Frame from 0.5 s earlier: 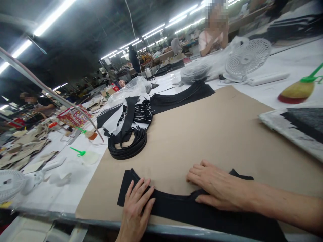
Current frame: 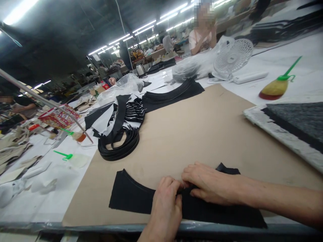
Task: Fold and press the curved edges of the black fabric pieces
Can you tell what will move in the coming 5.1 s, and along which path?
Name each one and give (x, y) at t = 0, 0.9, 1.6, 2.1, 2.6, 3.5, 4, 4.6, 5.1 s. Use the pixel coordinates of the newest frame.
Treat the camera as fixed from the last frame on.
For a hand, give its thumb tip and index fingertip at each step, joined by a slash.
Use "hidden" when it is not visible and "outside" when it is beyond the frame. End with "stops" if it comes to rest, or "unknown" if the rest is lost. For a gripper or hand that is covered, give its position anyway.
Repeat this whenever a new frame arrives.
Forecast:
left hand: (175, 198)/(187, 192) (181, 208)/(188, 189) (181, 205)/(188, 190) (181, 197)/(185, 190) (192, 191)/(205, 189) (202, 189)/(213, 181) (207, 199)/(214, 185) (209, 197)/(216, 182) (208, 196)/(215, 180)
right hand: (195, 193)/(190, 193) (203, 190)/(206, 199) (205, 195)/(202, 196) (207, 192)/(202, 189) (212, 186)/(216, 190) (223, 189)/(220, 184) (227, 184)/(225, 188) (229, 182)/(225, 186) (235, 183)/(228, 185)

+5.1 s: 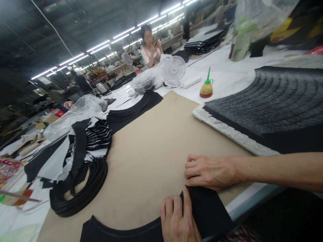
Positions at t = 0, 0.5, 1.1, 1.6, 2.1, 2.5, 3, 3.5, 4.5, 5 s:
curved black fabric piece: (159, 232) (159, 231) (160, 231) (160, 230) (161, 230) (161, 232) (160, 236) (155, 235) (154, 238) (159, 229)
left hand: (182, 208)/(184, 188) (183, 206)/(185, 186) (185, 204)/(186, 185) (187, 202)/(186, 184) (187, 202)/(187, 184) (187, 204)/(187, 184) (188, 216)/(183, 199) (159, 239)/(161, 216) outside/(147, 228) outside
right hand: (197, 185)/(193, 188) (195, 182)/(191, 187) (200, 178)/(186, 177) (204, 178)/(191, 179) (207, 179)/(191, 182) (209, 180)/(191, 182) (208, 177)/(191, 179) (199, 198)/(178, 197) (185, 214)/(163, 218) unknown

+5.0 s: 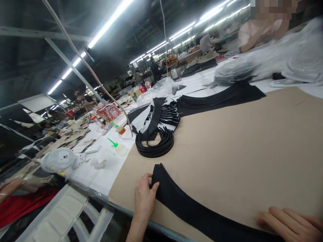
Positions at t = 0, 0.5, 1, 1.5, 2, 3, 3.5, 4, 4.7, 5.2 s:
curved black fabric piece: (222, 229) (237, 167) (217, 107) (213, 105) stops
curved black fabric piece: hidden hidden hidden hidden hidden hidden hidden hidden outside (234, 212)
left hand: (155, 181)/(153, 178) (174, 146)/(169, 137) (190, 106)/(188, 107) (203, 119)/(206, 118) (294, 162)/(290, 155) unknown

